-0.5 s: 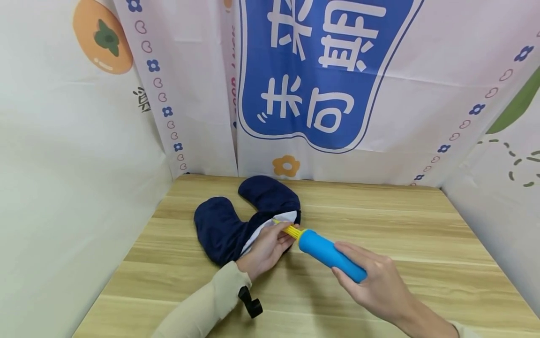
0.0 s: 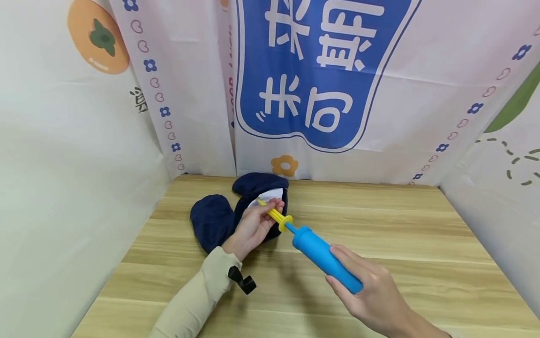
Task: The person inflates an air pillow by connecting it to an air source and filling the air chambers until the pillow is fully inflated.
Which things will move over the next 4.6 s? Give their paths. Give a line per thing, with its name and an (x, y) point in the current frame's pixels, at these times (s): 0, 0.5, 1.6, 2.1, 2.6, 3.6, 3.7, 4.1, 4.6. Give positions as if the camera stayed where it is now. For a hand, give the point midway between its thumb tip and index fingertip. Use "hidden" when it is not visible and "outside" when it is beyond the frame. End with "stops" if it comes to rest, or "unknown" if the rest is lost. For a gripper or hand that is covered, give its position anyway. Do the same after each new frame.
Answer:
navy U-shaped inflatable neck pillow: (240, 215) (237, 213) (230, 212) (229, 211) (228, 213) (234, 218) stops
blue hand pump with yellow nozzle: (316, 249) (321, 256) (304, 245) (329, 258) (293, 243) (323, 257) (313, 255) (290, 247) (331, 262)
left hand: (269, 201) (268, 202) (261, 207) (264, 206) (262, 214) (270, 220) (270, 223) (267, 225) (267, 216)
right hand: (321, 263) (328, 272) (310, 261) (339, 276) (301, 254) (333, 272) (320, 268) (294, 257) (340, 278)

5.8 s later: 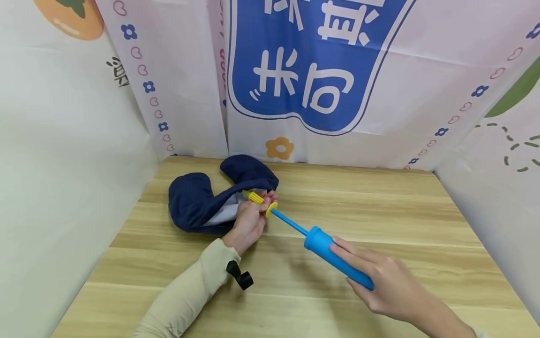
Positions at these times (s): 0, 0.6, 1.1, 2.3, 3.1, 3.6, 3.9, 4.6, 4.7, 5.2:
blue hand pump with yellow nozzle: (321, 244) (285, 231) (319, 244) (307, 241) (285, 233) (322, 250) (312, 244) (305, 238) (315, 241) (310, 241)
left hand: (262, 195) (262, 205) (263, 201) (261, 198) (265, 207) (265, 201) stops
right hand: (331, 263) (289, 243) (328, 263) (315, 259) (287, 245) (329, 270) (317, 266) (311, 254) (322, 259) (319, 258)

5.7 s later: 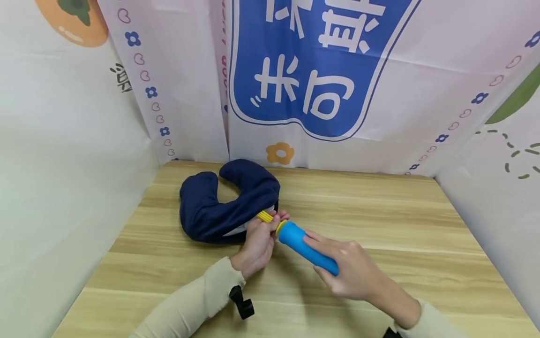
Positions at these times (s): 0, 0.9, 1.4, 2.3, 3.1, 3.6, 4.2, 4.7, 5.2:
navy U-shaped inflatable neck pillow: (233, 210) (234, 210) (232, 208) (230, 207) (232, 207) (229, 206) stops
blue hand pump with yellow nozzle: (298, 240) (295, 240) (332, 258) (301, 249) (290, 239) (313, 253) (297, 239) (301, 248) (311, 250)
left hand: (270, 213) (273, 213) (266, 209) (266, 213) (266, 210) (267, 208) (264, 205) (257, 207) (261, 208)
right hand: (300, 252) (298, 252) (342, 276) (305, 262) (291, 255) (318, 269) (301, 257) (308, 264) (317, 266)

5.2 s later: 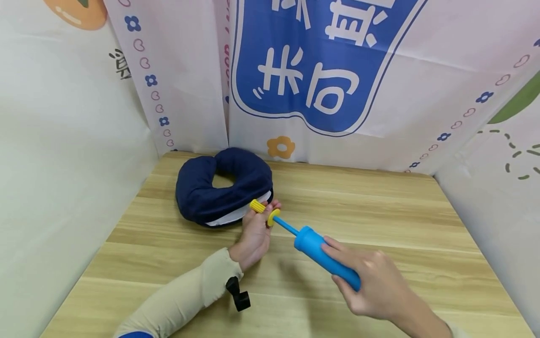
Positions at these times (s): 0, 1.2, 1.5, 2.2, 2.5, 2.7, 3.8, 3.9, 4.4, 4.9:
navy U-shaped inflatable neck pillow: (226, 197) (227, 198) (228, 199) (229, 199) (229, 199) (229, 199) (232, 188) stops
blue hand pump with yellow nozzle: (311, 245) (315, 248) (292, 237) (318, 251) (293, 233) (294, 232) (293, 228) (292, 228) (297, 226) (300, 226)
left hand: (262, 203) (267, 206) (268, 210) (270, 206) (270, 207) (272, 208) (244, 194) stops
right hand: (318, 261) (322, 264) (295, 249) (323, 266) (295, 245) (296, 242) (294, 239) (294, 238) (287, 224) (274, 217)

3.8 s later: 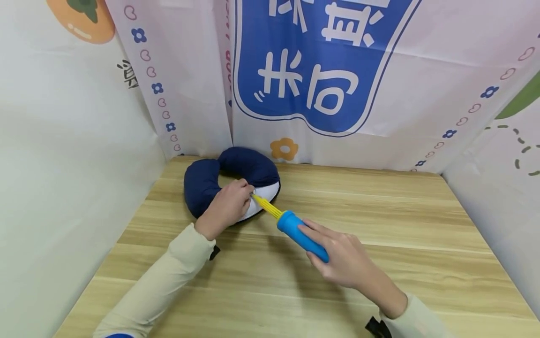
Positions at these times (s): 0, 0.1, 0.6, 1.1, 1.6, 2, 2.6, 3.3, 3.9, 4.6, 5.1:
navy U-shaped inflatable neck pillow: (235, 190) (234, 189) (234, 189) (233, 189) (237, 189) (242, 191) (250, 194) (247, 195) (245, 195) (244, 200) (245, 201)
blue hand pump with yellow nozzle: (294, 228) (293, 228) (299, 227) (302, 227) (314, 223) (321, 218) (330, 220) (389, 219) (392, 221) (379, 220) (379, 219)
left hand: (246, 195) (246, 195) (247, 196) (248, 197) (251, 197) (252, 196) (259, 198) unknown
right hand: (295, 239) (294, 237) (289, 224) (276, 218) (284, 213) (292, 212) (300, 214) (348, 211) (359, 214) (349, 212) (350, 209)

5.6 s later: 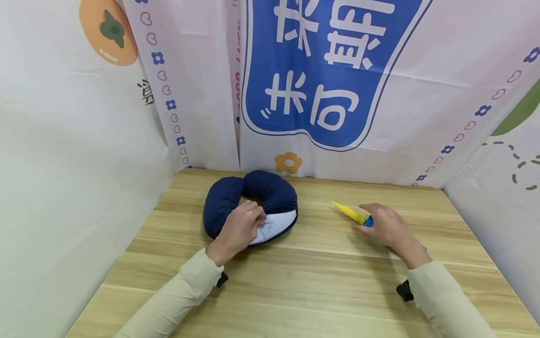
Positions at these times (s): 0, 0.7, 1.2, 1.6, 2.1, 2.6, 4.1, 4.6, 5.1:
right hand: (348, 217) (290, 223) (269, 223) (266, 226) (264, 229) (263, 228) (267, 226) stops

